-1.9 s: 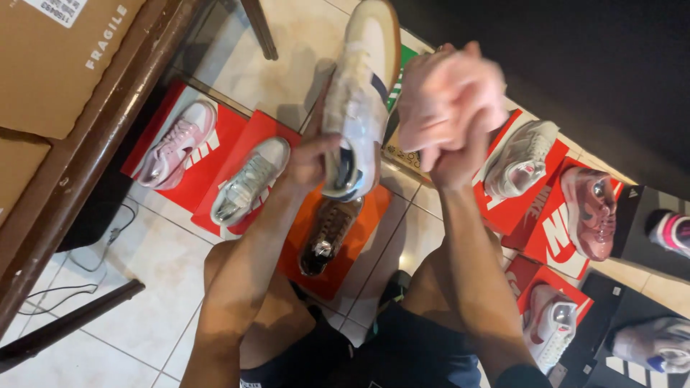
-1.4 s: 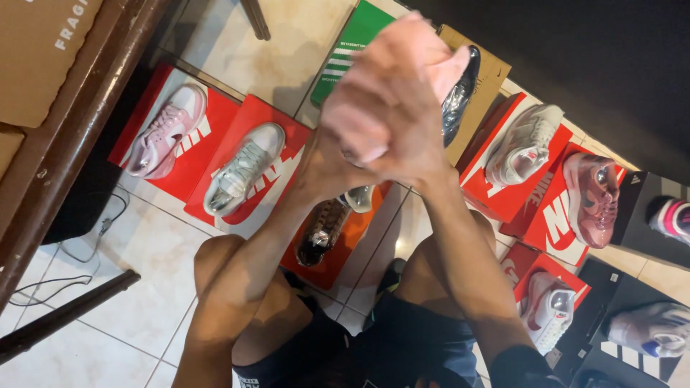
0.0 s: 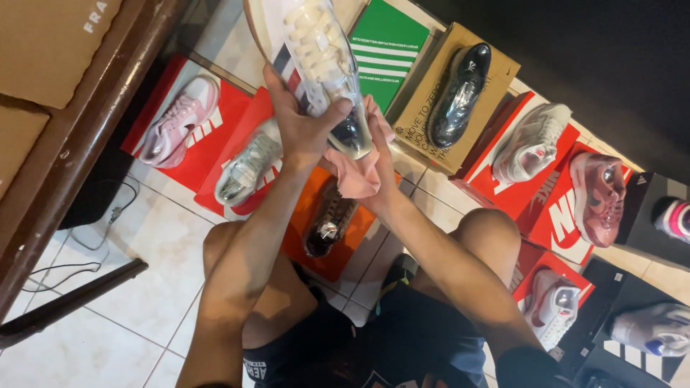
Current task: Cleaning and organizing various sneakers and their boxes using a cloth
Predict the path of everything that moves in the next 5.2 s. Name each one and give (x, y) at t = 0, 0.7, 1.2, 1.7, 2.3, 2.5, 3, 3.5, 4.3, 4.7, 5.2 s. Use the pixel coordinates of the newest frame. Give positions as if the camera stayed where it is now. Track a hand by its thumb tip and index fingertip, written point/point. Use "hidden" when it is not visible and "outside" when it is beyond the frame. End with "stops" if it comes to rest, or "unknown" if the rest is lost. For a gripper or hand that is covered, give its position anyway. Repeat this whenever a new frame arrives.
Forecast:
white striped Adidas sneaker: (315, 65) (292, 65) (331, 94) (327, 82) (369, 126) (370, 144) (394, 107) (325, 63) (335, 79) (326, 70) (332, 65)
pink cloth: (360, 162) (369, 145) (378, 133) (344, 164) (415, 71) (389, 73) (453, 76) (378, 157) (402, 157) (389, 124) (381, 126)
left hand: (344, 105)/(292, 58) (314, 106)/(268, 60) (287, 116)/(307, 100) (282, 109)/(309, 80) (390, 162)/(379, 90) (394, 154)/(367, 108) (390, 156)/(365, 87) (349, 111)/(302, 54) (374, 164)/(361, 93) (369, 155)/(318, 54) (362, 124)/(318, 67)
right hand: (375, 117)/(338, 106) (375, 104)/(347, 97) (393, 169)/(385, 88) (318, 214)/(310, 183) (390, 97)/(415, 35) (360, 109)/(356, 68) (475, 72)/(449, 44) (392, 106)/(358, 92) (394, 101)/(378, 91) (387, 105)/(377, 105) (384, 113)/(379, 93)

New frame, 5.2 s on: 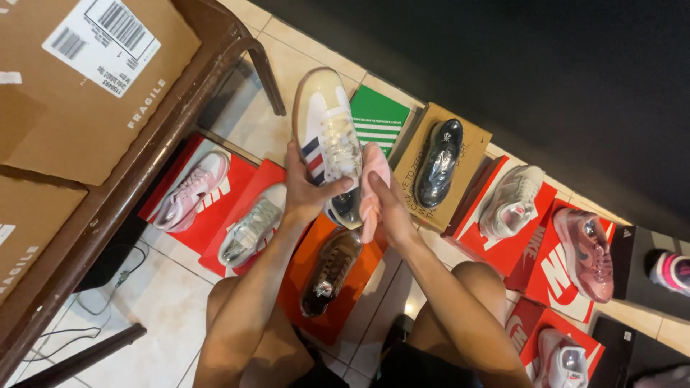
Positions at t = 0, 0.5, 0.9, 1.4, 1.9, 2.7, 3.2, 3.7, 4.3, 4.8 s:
white striped Adidas sneaker: (329, 140) (345, 195) (349, 152) (284, 140) (271, 155) (275, 177) (292, 181) (300, 191) (384, 274) (376, 270)
pink cloth: (373, 185) (351, 137) (386, 138) (361, 217) (352, 227) (365, 217) (367, 220) (374, 212) (399, 194) (387, 190)
left hand: (356, 185)/(318, 142) (374, 200)/(340, 148) (373, 197)/(329, 142) (311, 151)/(255, 134) (243, 156)/(259, 149) (281, 180)/(262, 173) (301, 191)/(276, 174) (306, 207)/(281, 184) (389, 292)/(371, 263) (381, 287)/(365, 261)
right hand: (373, 175)/(370, 158) (328, 158)/(352, 102) (395, 124)/(376, 107) (344, 209)/(342, 195) (349, 230)/(353, 215) (363, 222)/(369, 210) (365, 221)/(363, 207) (371, 217)/(375, 212) (398, 199)/(403, 184) (385, 198)/(389, 174)

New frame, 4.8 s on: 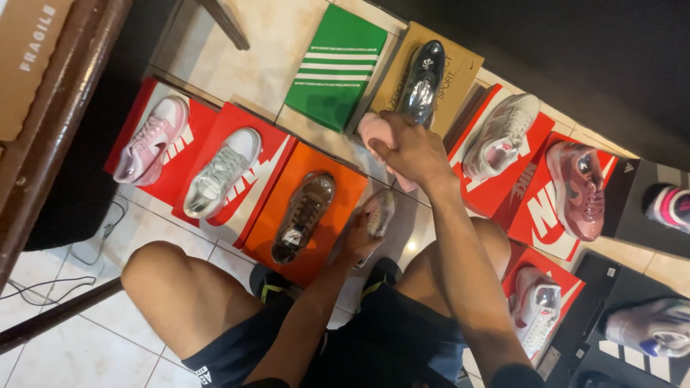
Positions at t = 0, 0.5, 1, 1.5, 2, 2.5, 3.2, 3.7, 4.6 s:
white striped Adidas sneaker: (375, 221) (355, 232) stops
pink cloth: (377, 135) (378, 111) (382, 104) (389, 96) (390, 96) (389, 98) (399, 96) (434, 57) (284, 68)
green Adidas shoe box: (336, 68) (336, 68) (346, 85) (342, 75) (340, 72) (340, 60) (321, 52) (241, 39) (176, 131)
left hand: (382, 237)/(365, 210) (371, 184)/(368, 161) (330, 108)/(313, 111) (319, 103)/(299, 110) (320, 99)/(300, 111) (317, 94)/(309, 109) (301, 87)/(293, 105) (215, 84)/(240, 78) (267, 158)/(242, 117)
right hand: (374, 144)/(381, 115) (372, 107)/(379, 83) (370, 89)/(375, 71) (375, 70)/(381, 56) (374, 69)/(383, 56) (381, 68)/(386, 58) (390, 67)/(393, 58) (453, 52)/(457, 12) (266, 110)/(257, 54)

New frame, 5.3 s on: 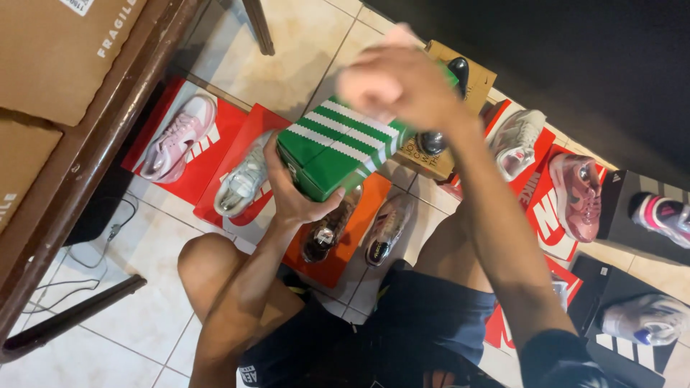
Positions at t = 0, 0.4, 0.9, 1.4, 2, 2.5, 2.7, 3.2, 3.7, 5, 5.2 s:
pink cloth: (375, 78) (333, 144) (387, 155) (458, 99) (499, 109) (324, 137) (407, 48) (430, 103) (419, 109) (425, 125) (429, 126)
green Adidas shoe box: (350, 135) (367, 96) (353, 95) (361, 101) (374, 108) (355, 87) (346, 112) (348, 103) (354, 70) (335, 72) (350, 86)
left hand: (350, 189)/(292, 129) (319, 165)/(267, 121) (274, 153)/(272, 134) (272, 159)/(291, 138) (284, 155)/(296, 140) (284, 152)/(256, 135) (297, 160)/(272, 126) (290, 154)/(267, 130) (297, 104)/(290, 112) (296, 105)/(305, 109) (316, 105)/(302, 106)
right hand: (367, 102)/(356, 84) (346, 135)/(345, 133) (396, 139)/(374, 129) (449, 104)/(442, 77) (517, 115)/(512, 91) (333, 170)/(312, 144) (372, 84)/(381, 41) (436, 112)/(433, 85) (410, 103)/(417, 104) (414, 127)/(432, 132) (418, 129)/(435, 128)

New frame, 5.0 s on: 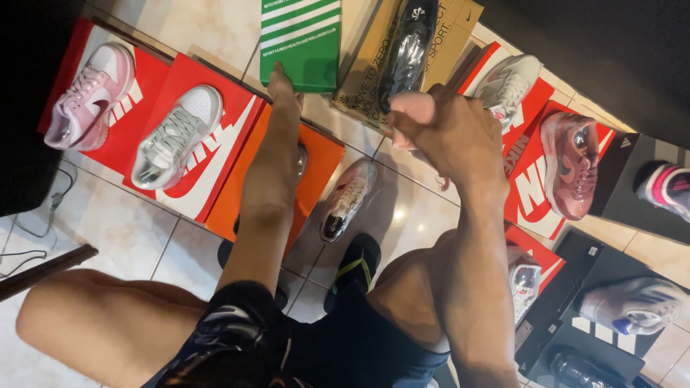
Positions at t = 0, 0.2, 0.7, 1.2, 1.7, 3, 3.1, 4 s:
white striped Adidas sneaker: (348, 200) (348, 200) (357, 200) (367, 201) (318, 84) outside stops
pink cloth: (412, 116) (420, 117) (399, 108) (406, 107) (402, 107) (382, 124) (380, 126) (389, 136)
green Adidas shoe box: (301, 34) (319, 55) (319, 55) (319, 55) (319, 55) (314, 41) (313, 45) (309, 26)
left hand: (275, 67)/(289, 70) (296, 68)/(284, 67) (360, 236)/(359, 198) (361, 231)/(360, 195) (316, 125)/(295, 65) (325, 87)/(331, 71) (326, 81)/(332, 69) (316, 79)/(332, 47)
right hand: (396, 121)/(422, 125) (403, 122)/(429, 117) (386, 113)/(410, 101) (394, 112)/(418, 99) (392, 110)/(416, 107) (371, 128)/(399, 122) (372, 129)/(399, 122) (384, 142)/(401, 137)

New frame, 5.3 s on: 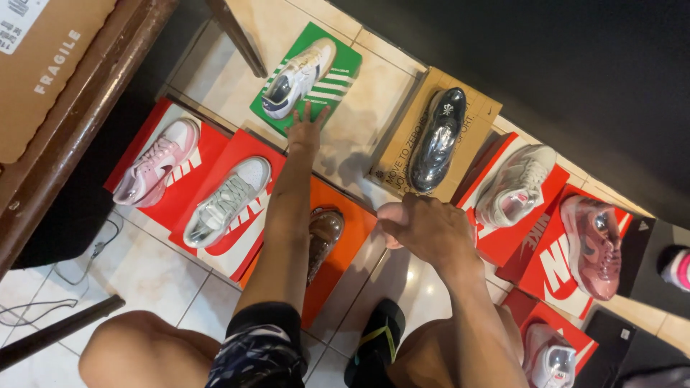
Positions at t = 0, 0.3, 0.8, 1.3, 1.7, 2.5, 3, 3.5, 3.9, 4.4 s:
pink cloth: (392, 221) (386, 224) (417, 258) (453, 256) (478, 254) (449, 226) (482, 243) (503, 225) (544, 190) (524, 276)
black plastic-wrapped sneaker: (437, 140) (437, 140) (437, 140) (437, 140) (437, 140) (437, 140) (477, 146) outside outside outside
left hand: (314, 136)/(328, 109) (341, 161)/(348, 131) (374, 247)/(390, 221) (366, 247)/(382, 214) (356, 258)/(359, 219) (400, 178)/(383, 142) (432, 133)/(402, 118) (500, 244)/(498, 174) (469, 247)/(470, 191) (460, 202)/(437, 134)
right hand: (383, 229)/(407, 218) (379, 230)/(403, 217) (423, 292)/(440, 245) (461, 287)/(466, 247) (490, 276)/(484, 245) (453, 239)/(455, 208) (509, 231)/(499, 213) unknown

